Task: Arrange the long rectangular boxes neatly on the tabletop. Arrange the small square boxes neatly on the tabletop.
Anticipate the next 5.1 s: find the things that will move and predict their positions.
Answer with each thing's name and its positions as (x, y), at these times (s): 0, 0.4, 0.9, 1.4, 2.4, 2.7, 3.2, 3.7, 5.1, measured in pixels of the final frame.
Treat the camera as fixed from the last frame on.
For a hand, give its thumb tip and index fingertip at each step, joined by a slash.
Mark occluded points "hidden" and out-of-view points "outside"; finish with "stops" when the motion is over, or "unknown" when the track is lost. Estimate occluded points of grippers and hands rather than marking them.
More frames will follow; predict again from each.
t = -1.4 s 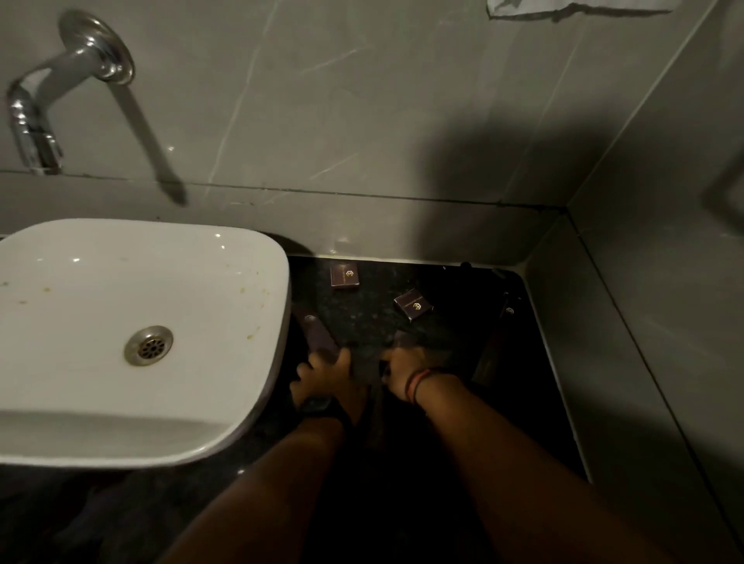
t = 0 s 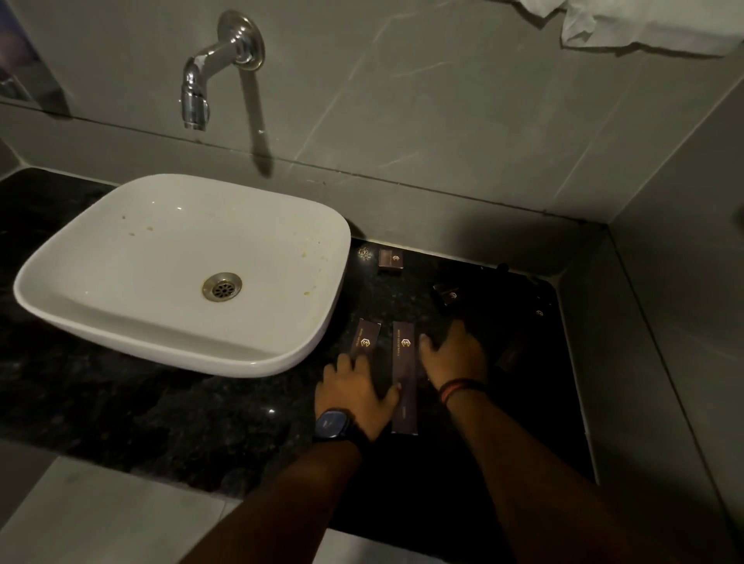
long brown rectangular box: hidden (450, 396) (467, 400) (463, 396) (402, 371) stops
long brown rectangular box: (513, 349) (515, 353) (523, 353) (514, 392) (482, 393) (472, 393) stops
small brown square box: (391, 259) (391, 259) (391, 259) (391, 259) (391, 259) (401, 249) (399, 278) (387, 283) (388, 290)
small brown square box: (448, 295) (448, 295) (448, 295) (448, 295) (451, 292) (445, 297) (439, 307) (421, 303) hidden
left hand: (398, 385)/(364, 363) (504, 415)/(463, 410) (510, 440)/(468, 425) (488, 427)/(461, 427) (421, 276)/(414, 264) (409, 266)/(413, 241) (405, 280)/(395, 271) (390, 295)/(388, 275) (505, 278)/(495, 273)
right hand: (425, 338)/(451, 333) (499, 340)/(529, 350) (507, 381)/(527, 379) (501, 435)/(524, 422) (457, 304)/(475, 297) (434, 301)/(457, 289) (439, 311)/(437, 291) (422, 313)/(417, 283) (537, 283)/(535, 281)

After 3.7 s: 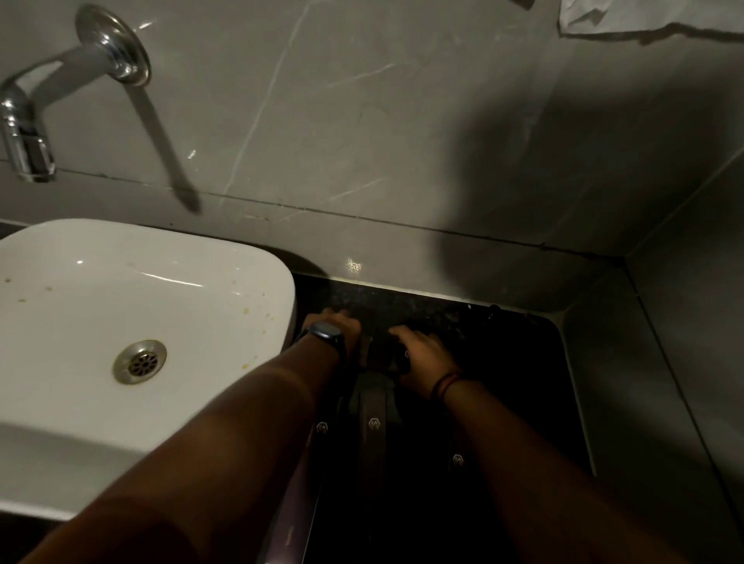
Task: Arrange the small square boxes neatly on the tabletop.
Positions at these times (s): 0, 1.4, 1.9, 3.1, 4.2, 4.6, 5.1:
small dark green bottle: (491, 319) hidden (484, 338) (485, 368) hidden hidden hidden
small dark bottle: hidden hidden (543, 333) (529, 379) hidden hidden hidden
left hand: (353, 356)/(352, 327) (497, 322)/(485, 313) (487, 350)/(481, 340) (487, 383)/(478, 358) (367, 363)/(356, 334) (362, 361)/(361, 340) (360, 367)/(370, 327)
right hand: (395, 375)/(389, 334) (536, 322)/(534, 317) (526, 341)/(531, 333) (514, 392)/(517, 378) (397, 366)/(408, 350) (394, 370)/(400, 350) (391, 376)/(400, 333)

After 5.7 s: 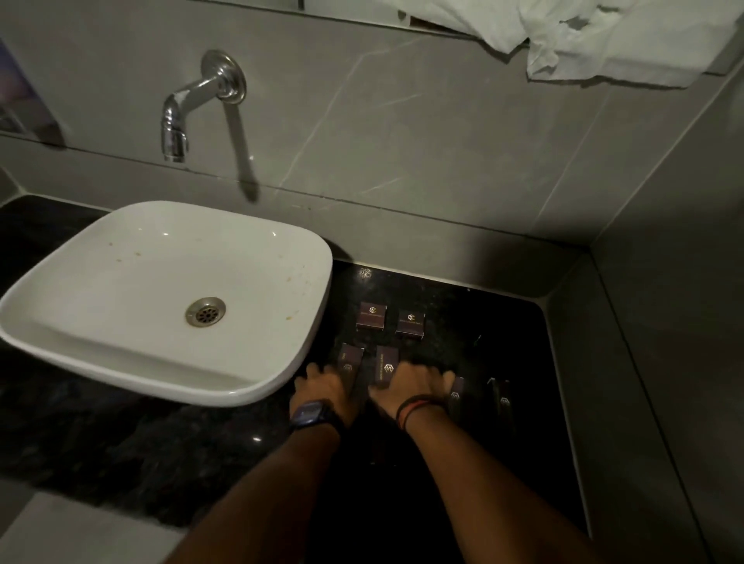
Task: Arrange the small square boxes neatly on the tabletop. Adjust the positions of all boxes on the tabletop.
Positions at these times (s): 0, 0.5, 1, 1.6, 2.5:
long brown rectangular box: (345, 374) (345, 391) (348, 388) (341, 411) (341, 411)
long brown rectangular box: (386, 386) (394, 405) (397, 418) stops
long brown rectangular box: (456, 401) (456, 401) (450, 449) (449, 416) (459, 414)
left hand: (364, 390)/(333, 375) (351, 415)/(344, 404) (381, 413)/(345, 381) (472, 437)/(448, 428) (482, 443)/(459, 432)
right hand: (370, 385)/(394, 386) (372, 415)/(401, 412) (414, 382)/(448, 379) (490, 442)/(509, 436) (498, 453)/(521, 441)

